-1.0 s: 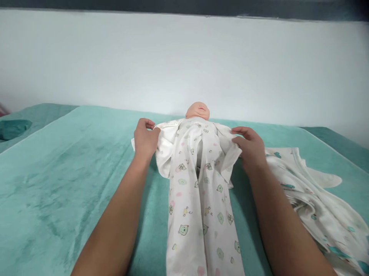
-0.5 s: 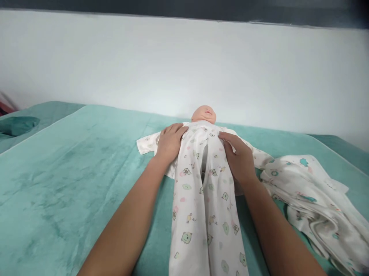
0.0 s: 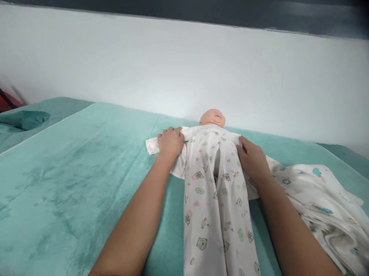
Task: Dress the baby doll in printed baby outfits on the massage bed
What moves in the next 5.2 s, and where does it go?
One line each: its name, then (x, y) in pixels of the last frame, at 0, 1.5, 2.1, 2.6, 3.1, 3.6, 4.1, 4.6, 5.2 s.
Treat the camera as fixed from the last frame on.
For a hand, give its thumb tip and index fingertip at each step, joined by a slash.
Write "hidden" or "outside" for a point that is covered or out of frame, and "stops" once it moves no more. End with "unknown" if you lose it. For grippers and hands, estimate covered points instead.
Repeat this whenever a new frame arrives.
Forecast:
baby doll: (212, 135) (211, 136) (221, 134) (211, 129) (211, 134) stops
white baby shirt with faint print: (176, 159) (177, 161) (246, 171) (243, 167) (245, 175) stops
left hand: (180, 134)/(182, 131) (175, 137)/(178, 133) (242, 146)/(238, 144) (230, 131)/(234, 129) (230, 130)/(229, 129) (205, 135)/(200, 133) (205, 131)/(198, 143) (207, 132)/(198, 145) (206, 132)/(198, 146)
right hand: (238, 146)/(235, 141) (229, 133)/(221, 129) (248, 144)/(246, 139) (261, 148)/(259, 140) (259, 134)/(257, 129) (220, 140)/(222, 138) (227, 137)/(234, 147) (226, 138)/(240, 150) (225, 138)/(241, 150)

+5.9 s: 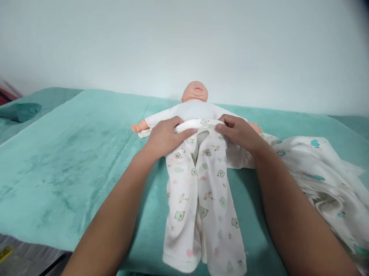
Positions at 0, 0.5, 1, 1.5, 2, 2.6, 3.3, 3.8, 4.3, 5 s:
baby doll: (195, 113) (195, 113) (195, 113) (195, 113) (195, 113) (195, 113) (195, 113) (196, 149) (122, 124) (68, 132)
baby pants with green and pink animal print: (199, 188) (201, 201) (203, 207) (205, 221) (210, 227) outside (113, 205) (131, 197) stops
white baby shirt with faint print: (238, 155) (238, 155) (238, 155) (238, 155) (238, 155) (238, 155) (238, 155) (238, 155) (238, 155) (212, 150)
left hand: (194, 131)/(183, 134) (187, 169)/(177, 158) (183, 187)/(177, 174) (196, 267)/(185, 219) (193, 269)/(192, 226) unknown
right hand: (213, 127)/(224, 132) (218, 176)/(226, 175) (224, 196)/(229, 194) (229, 254)/(228, 219) (236, 275)/(233, 252) unknown

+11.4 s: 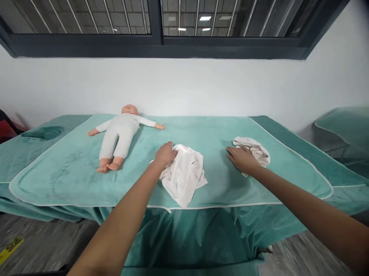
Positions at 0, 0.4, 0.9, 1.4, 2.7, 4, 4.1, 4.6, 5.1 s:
white baby shirt with teal print: (183, 173) (182, 170) (195, 152) (199, 157) (184, 144) (180, 145) (180, 145) (183, 148) (182, 148)
left hand: (176, 152)/(173, 145) (179, 145)/(176, 144) (172, 148)/(171, 145) (165, 145)/(166, 144) (169, 140)/(168, 132) (168, 163)/(166, 164) (169, 162)/(166, 165) (146, 146)/(145, 143) (144, 148)/(149, 143)
right hand: (225, 156)/(224, 153) (192, 154)/(192, 150) (225, 131)/(215, 126) (234, 130)/(224, 128) (193, 137)/(190, 127) (204, 160)/(204, 160) (204, 159)/(205, 160) (174, 147)/(174, 144) (161, 155)/(162, 146)

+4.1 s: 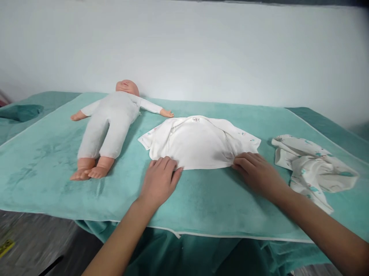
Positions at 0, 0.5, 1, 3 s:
left hand: (182, 170)/(176, 172) (148, 140)/(146, 135) (145, 144)/(152, 137) (148, 153)/(155, 152)
right hand: (235, 168)/(234, 168) (189, 144)/(188, 140) (169, 154)/(170, 141) (240, 136)/(240, 138)

